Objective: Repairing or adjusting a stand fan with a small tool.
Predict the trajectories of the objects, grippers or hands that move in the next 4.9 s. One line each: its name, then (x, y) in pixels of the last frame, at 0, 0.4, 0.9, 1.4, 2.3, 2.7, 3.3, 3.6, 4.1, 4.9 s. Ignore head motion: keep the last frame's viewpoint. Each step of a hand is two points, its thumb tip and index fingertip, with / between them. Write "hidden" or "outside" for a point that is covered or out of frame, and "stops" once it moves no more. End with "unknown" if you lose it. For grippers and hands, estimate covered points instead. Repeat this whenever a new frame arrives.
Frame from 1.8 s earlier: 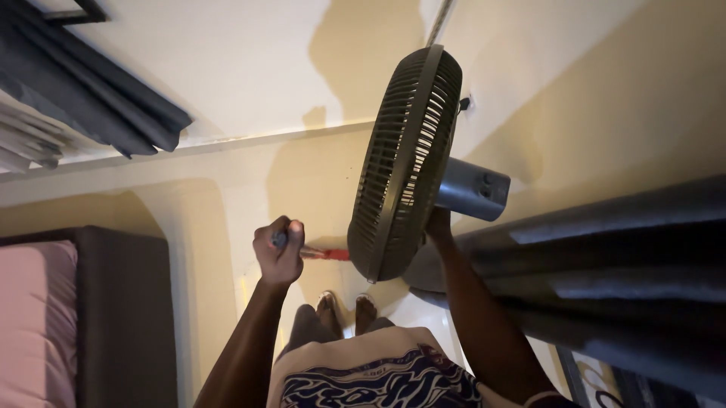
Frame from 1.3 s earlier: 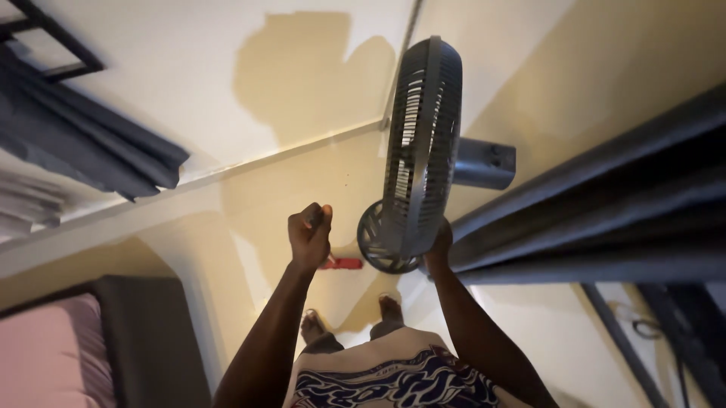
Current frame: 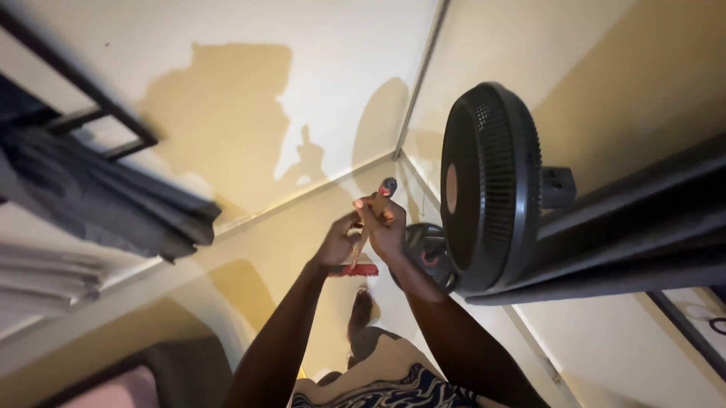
broom with red head: (362, 240) (375, 189) (402, 157) (442, 218) (439, 219) (412, 219) (438, 211) (429, 229) (436, 230) (433, 269)
left hand: (360, 236)/(371, 217) (379, 195)/(387, 187) (404, 170)/(408, 170) (442, 220)/(443, 223) (428, 241)/(427, 234) (417, 228)/(423, 230) (431, 228)/(430, 222) (425, 251)/(428, 251) (452, 233)/(453, 242) (448, 263)/(443, 263)
right hand: (358, 207)/(358, 207) (366, 134)/(381, 153) (397, 114)/(401, 137) (458, 238)/(447, 239) (435, 248)/(428, 252) (420, 227)/(410, 236) (439, 225)/(434, 238) (431, 248)/(427, 245) (472, 252)/(463, 258) (477, 271)/(464, 284)

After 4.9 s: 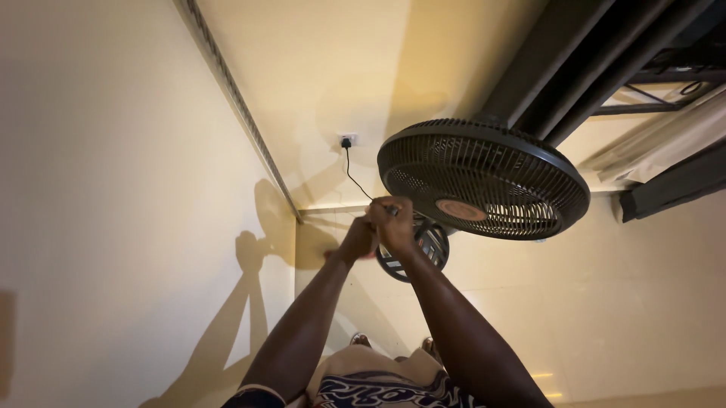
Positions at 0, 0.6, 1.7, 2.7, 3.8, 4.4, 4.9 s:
broom with red head: (368, 244) (355, 255) (362, 267) (345, 240) (308, 230) (333, 250) (316, 267)
left hand: (381, 229)/(380, 233) (390, 249)/(387, 237) (375, 227)/(370, 210) (371, 227)/(372, 215) (341, 229)/(340, 223) (344, 235)/(342, 226) (353, 252)/(351, 247)
right hand: (372, 209)/(377, 225) (368, 240)/(367, 247) (350, 216)/(350, 227) (348, 221)/(351, 234) (318, 226)/(314, 231) (316, 231)/(317, 236) (330, 247)/(337, 254)

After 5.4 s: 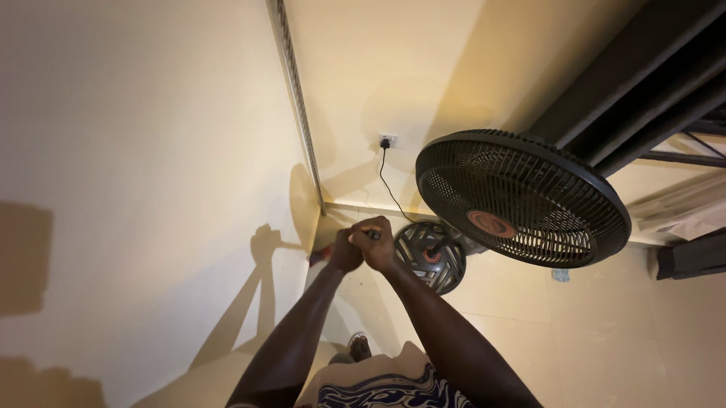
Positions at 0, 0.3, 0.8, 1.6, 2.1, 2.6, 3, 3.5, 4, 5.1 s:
broom with red head: (329, 252) (334, 259) (355, 280) (313, 280) (280, 270) (267, 257) (287, 286) (271, 306) (306, 308) (345, 291)
left hand: (368, 239)/(369, 237) (376, 248)/(377, 240) (386, 253)/(387, 244) (340, 256)/(335, 242) (319, 251)/(313, 241) (299, 234)/(293, 229) (318, 265)/(310, 255) (296, 272)/(295, 270) (331, 308)/(321, 298) (348, 253)/(347, 250)
right hand: (353, 236)/(354, 235) (356, 246)/(355, 245) (377, 257)/(378, 255) (317, 256)/(316, 254) (287, 251)/(290, 241) (261, 223)/(264, 228) (283, 268)/(288, 273) (254, 269)/(266, 273) (291, 310)/(302, 314) (315, 248)/(317, 247)

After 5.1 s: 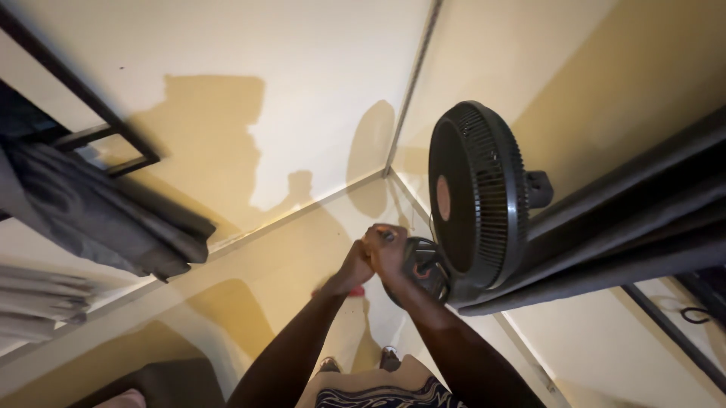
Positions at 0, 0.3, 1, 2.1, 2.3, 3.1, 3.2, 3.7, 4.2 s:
broom with red head: (358, 283) (365, 228) (373, 300) (368, 296) (363, 293) (355, 320) (348, 317) (287, 310) (301, 366)
left hand: (385, 256)/(385, 250) (402, 231)/(399, 222) (403, 262)/(401, 260) (391, 267)/(386, 246) (385, 255)/(385, 250) (356, 278)/(346, 258) (347, 271)/(340, 253) (307, 294)/(305, 290) (303, 325)/(289, 304)
right hand: (367, 235)/(369, 235) (393, 211)/(391, 216) (390, 230)/(386, 238) (365, 247)/(365, 256) (362, 239)/(361, 242) (334, 274)/(336, 283) (321, 274)/(324, 276) (285, 309)/(299, 316) (266, 345)/(271, 348)

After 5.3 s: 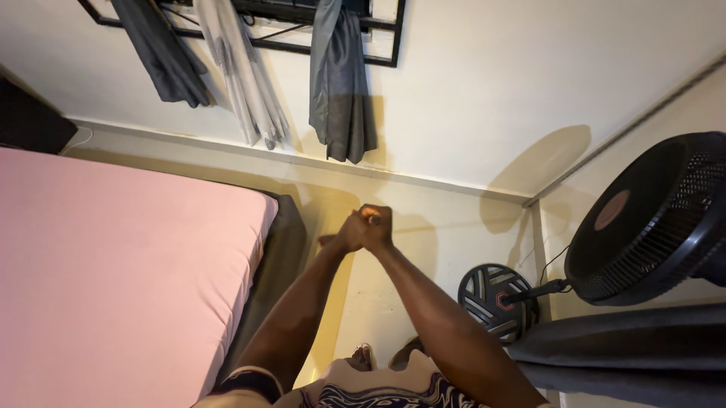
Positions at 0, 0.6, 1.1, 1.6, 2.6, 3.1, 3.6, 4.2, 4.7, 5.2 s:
broom with red head: (343, 235) (345, 283) (317, 275) (344, 264) (400, 246) (433, 318) (467, 250) (521, 325) (533, 303) (538, 285)
left hand: (376, 231)/(368, 227) (358, 247)/(358, 231) (356, 257)/(353, 246) (394, 236)/(388, 242) (442, 238)/(442, 234) (476, 301)/(476, 292) (493, 267)/(492, 257) (548, 300)/(547, 290) (572, 274)/(570, 279) (579, 245)/(553, 250)
right hand: (355, 211)/(367, 225) (327, 231)/(345, 244) (328, 249)/(337, 258) (372, 220)/(380, 238) (429, 217)/(432, 232) (457, 274)/(460, 289) (495, 245)/(495, 257) (553, 273)/(555, 289) (612, 280)/(614, 273) (670, 291)/(663, 290)

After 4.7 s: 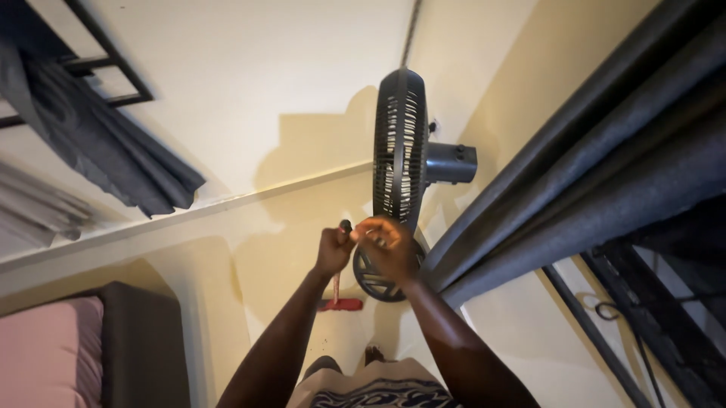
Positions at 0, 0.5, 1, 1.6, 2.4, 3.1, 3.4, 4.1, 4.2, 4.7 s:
black stand fan: (402, 168) (402, 168) (393, 172) (388, 173) (368, 129) (340, 101) (336, 97) (334, 88) stops
broom with red head: (337, 280) (332, 263) (348, 236) (354, 223) (339, 212) (324, 206) (323, 200) (323, 193) (324, 194) (329, 222)
left hand: (357, 237)/(359, 241) (351, 209)/(332, 224) (348, 187)/(332, 205) (345, 180)/(338, 197) (328, 179)/(322, 195) (313, 186)/(306, 202) (313, 182)/(307, 196) (310, 162)/(304, 177) (311, 162)/(306, 176) (325, 179)/(318, 194)
right hand: (355, 237)/(359, 228) (426, 213)/(422, 214) (425, 198)/(431, 188) (410, 190)/(404, 182) (378, 147)/(377, 138) (354, 116)/(354, 106) (353, 114)/(351, 110) (352, 109)/(350, 102) (355, 112)/(354, 101) (368, 144)/(364, 129)

